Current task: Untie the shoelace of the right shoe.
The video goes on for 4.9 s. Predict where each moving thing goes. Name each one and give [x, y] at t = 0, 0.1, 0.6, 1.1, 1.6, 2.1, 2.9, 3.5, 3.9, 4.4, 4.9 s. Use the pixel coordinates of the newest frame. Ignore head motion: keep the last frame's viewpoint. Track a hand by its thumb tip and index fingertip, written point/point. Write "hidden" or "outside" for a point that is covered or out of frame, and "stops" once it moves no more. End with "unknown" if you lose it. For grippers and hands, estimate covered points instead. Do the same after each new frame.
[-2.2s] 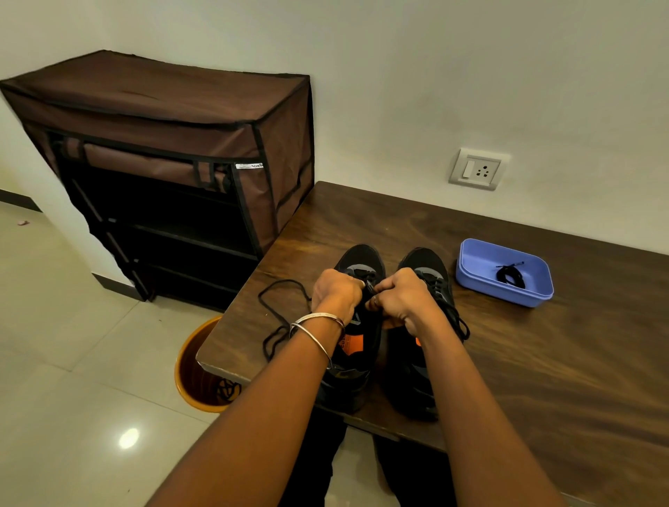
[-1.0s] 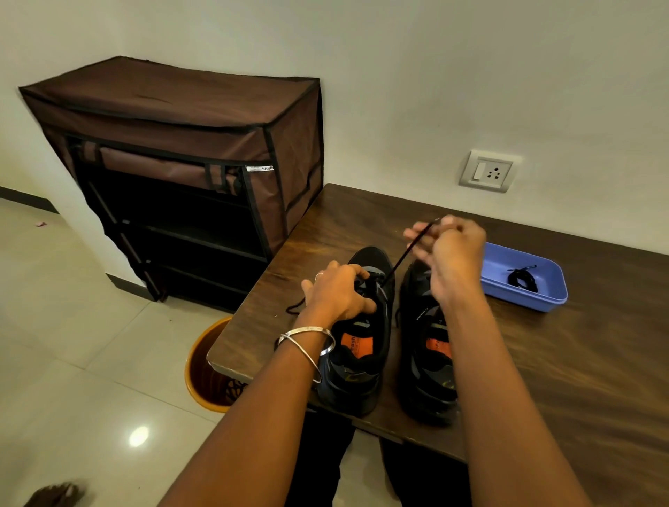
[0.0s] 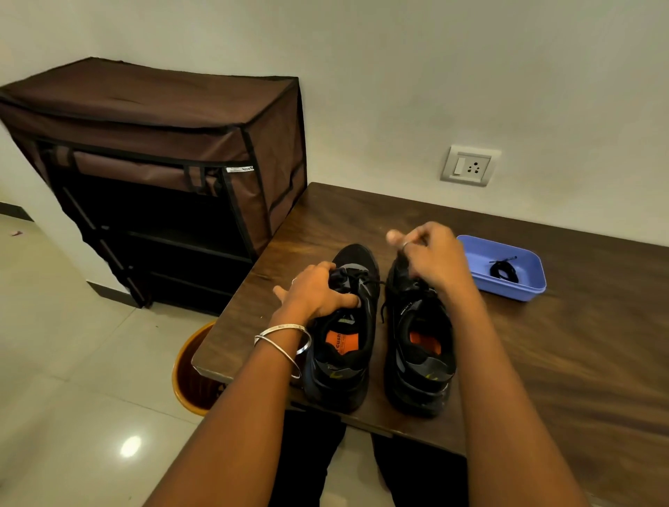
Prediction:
black shoelace: [376, 282] [373, 281] [373, 277] [374, 282] [345, 279] [344, 283] stops
left hand: [362, 299]/[335, 265] [366, 303]/[337, 267] [358, 316]/[331, 278] [359, 303]/[344, 283] [344, 284]/[345, 284] [333, 285]/[338, 291] [348, 293]/[345, 287] [355, 302]/[342, 285] [357, 302]/[341, 283] [355, 303]/[341, 284] [361, 306]/[337, 279]
right hand: [390, 233]/[402, 246] [370, 268]/[386, 275] [388, 257]/[393, 270] [386, 251]/[377, 249] [353, 279]/[352, 281] [354, 288]/[351, 287] [360, 286]/[350, 289] [360, 283]/[351, 288] [358, 286]/[349, 286] [358, 283]/[350, 284] [362, 295]/[350, 292]

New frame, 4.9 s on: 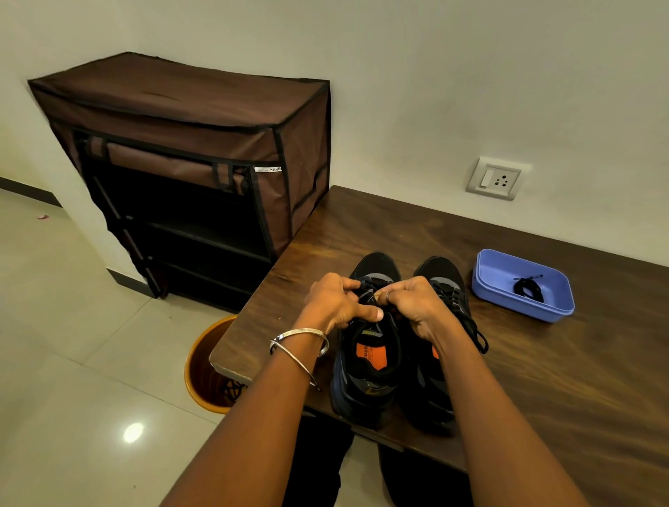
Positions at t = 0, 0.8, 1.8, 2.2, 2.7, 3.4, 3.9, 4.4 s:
black shoelace: [369, 293] [370, 291] [354, 283] [344, 280] [343, 268] [350, 267] [353, 283] [342, 289]
left hand: [383, 315]/[358, 285] [364, 299]/[362, 280] [340, 265]/[341, 250] [344, 268]/[346, 266] [313, 243]/[320, 240] [322, 246]/[329, 247] [344, 279]/[335, 284] [334, 289]/[318, 280]
right hand: [383, 303]/[372, 300] [377, 302]/[370, 305] [367, 318]/[387, 310] [380, 310]/[400, 301] [375, 312]/[397, 309] [374, 313]/[399, 310] [377, 313]/[398, 310] [371, 310]/[396, 306]

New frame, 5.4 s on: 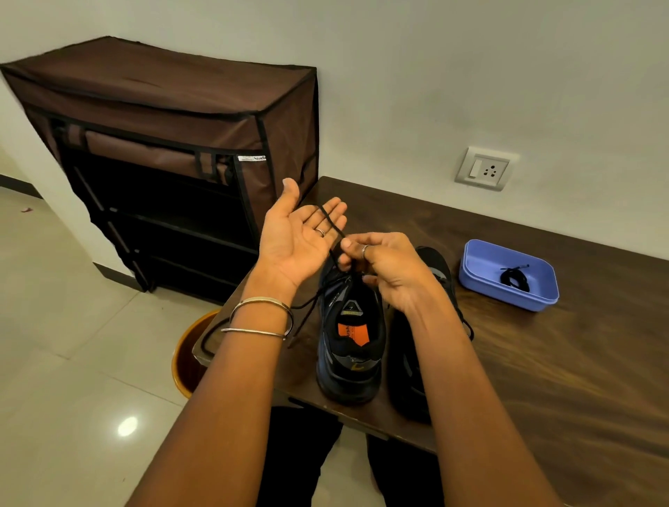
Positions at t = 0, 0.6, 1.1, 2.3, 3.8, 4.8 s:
black shoelace: [334, 246] [336, 252] [360, 259] [367, 282] [363, 277] [375, 266]
left hand: [292, 180]/[322, 210] [294, 215]/[297, 239] [381, 233]/[386, 230] [363, 276]/[350, 271] [363, 295]/[356, 273] [366, 305]/[347, 257]
right hand: [347, 241]/[343, 241] [432, 247]/[430, 258] [385, 237]/[380, 237] [375, 298]/[370, 287] [368, 272]/[377, 281] [392, 242]/[386, 255]

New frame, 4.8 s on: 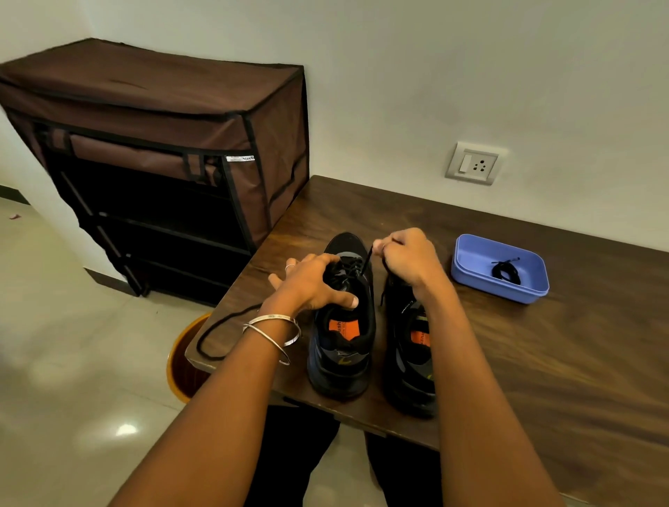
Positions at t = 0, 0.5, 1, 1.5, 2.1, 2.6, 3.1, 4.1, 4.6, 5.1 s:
black shoelace: [366, 263] [360, 273] [378, 258] [376, 273] [346, 272] [341, 278] [337, 279] [306, 263] [330, 274] [305, 265]
left hand: [358, 302]/[338, 255] [359, 301]/[338, 255] [362, 302]/[338, 257] [356, 297]/[335, 281] [344, 290]/[335, 279] [336, 281]/[338, 279] [329, 282]/[335, 279] [281, 213]/[289, 217] [322, 271]/[318, 278] [269, 208]/[278, 209]
right hand: [382, 239]/[377, 252] [366, 278]/[374, 274] [409, 235]/[402, 247] [423, 259]/[407, 239] [361, 272]/[350, 266] [348, 280]/[348, 283] [342, 284]/[342, 288] [331, 301]/[369, 289] [339, 304]/[359, 277] [343, 302]/[389, 276]

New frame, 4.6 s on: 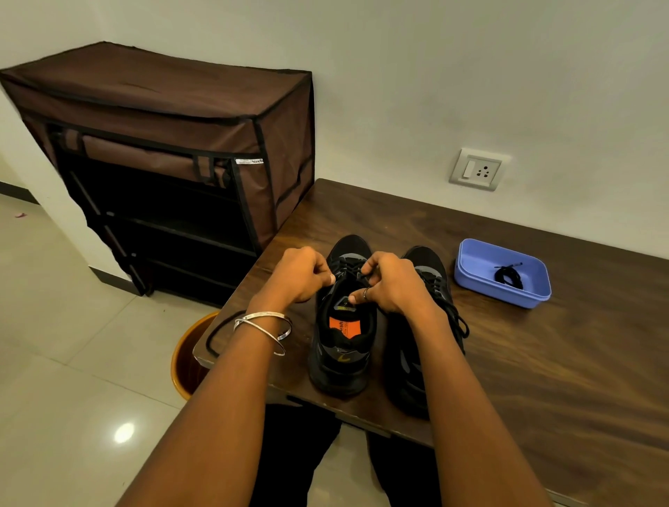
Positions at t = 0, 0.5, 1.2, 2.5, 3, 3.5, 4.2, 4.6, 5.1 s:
black shoelace: [337, 276] [314, 267] [307, 277] [321, 256] [336, 231] [345, 254] [356, 268] [354, 269] [363, 283]
left hand: [329, 273]/[325, 279] [279, 210]/[288, 212] [290, 264]/[278, 276] [307, 205]/[316, 206] [276, 197]/[299, 227] [341, 238]/[344, 222] [362, 255]/[365, 247] [345, 270]/[346, 269] [358, 283]/[354, 284]
right hand: [346, 305]/[366, 279] [349, 304]/[394, 278] [358, 303]/[379, 298] [359, 304]/[375, 296] [386, 237]/[378, 248] [367, 236]/[371, 235] [368, 256]/[367, 255] [361, 278]/[367, 272] [369, 295]/[367, 291]

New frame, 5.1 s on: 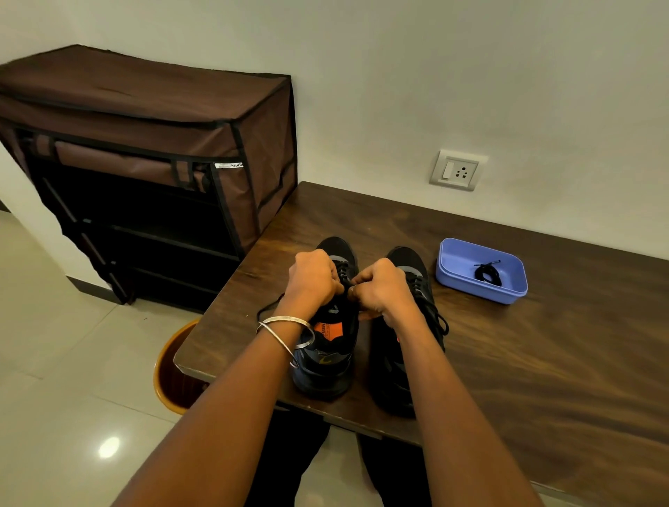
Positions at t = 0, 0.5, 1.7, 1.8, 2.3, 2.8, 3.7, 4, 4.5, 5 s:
black shoelace: [345, 284] [343, 286] [353, 272] [363, 260] [346, 280] [366, 277] [360, 267] [362, 277] [343, 266] [329, 283]
left hand: [339, 284]/[336, 286] [340, 283]/[336, 285] [338, 302]/[328, 268] [339, 302]/[326, 269] [338, 302]/[326, 270] [336, 300]/[325, 269] [338, 297]/[314, 269] [338, 296]/[321, 276] [328, 289]/[324, 283] [324, 286]/[324, 282]
right hand: [351, 296]/[349, 292] [347, 301]/[348, 292] [375, 246]/[373, 267] [404, 227]/[388, 238] [354, 279]/[359, 288] [413, 217]/[406, 231] [378, 253]/[379, 274] [392, 246]/[405, 229] [354, 268]/[345, 269] [339, 279]/[339, 280]

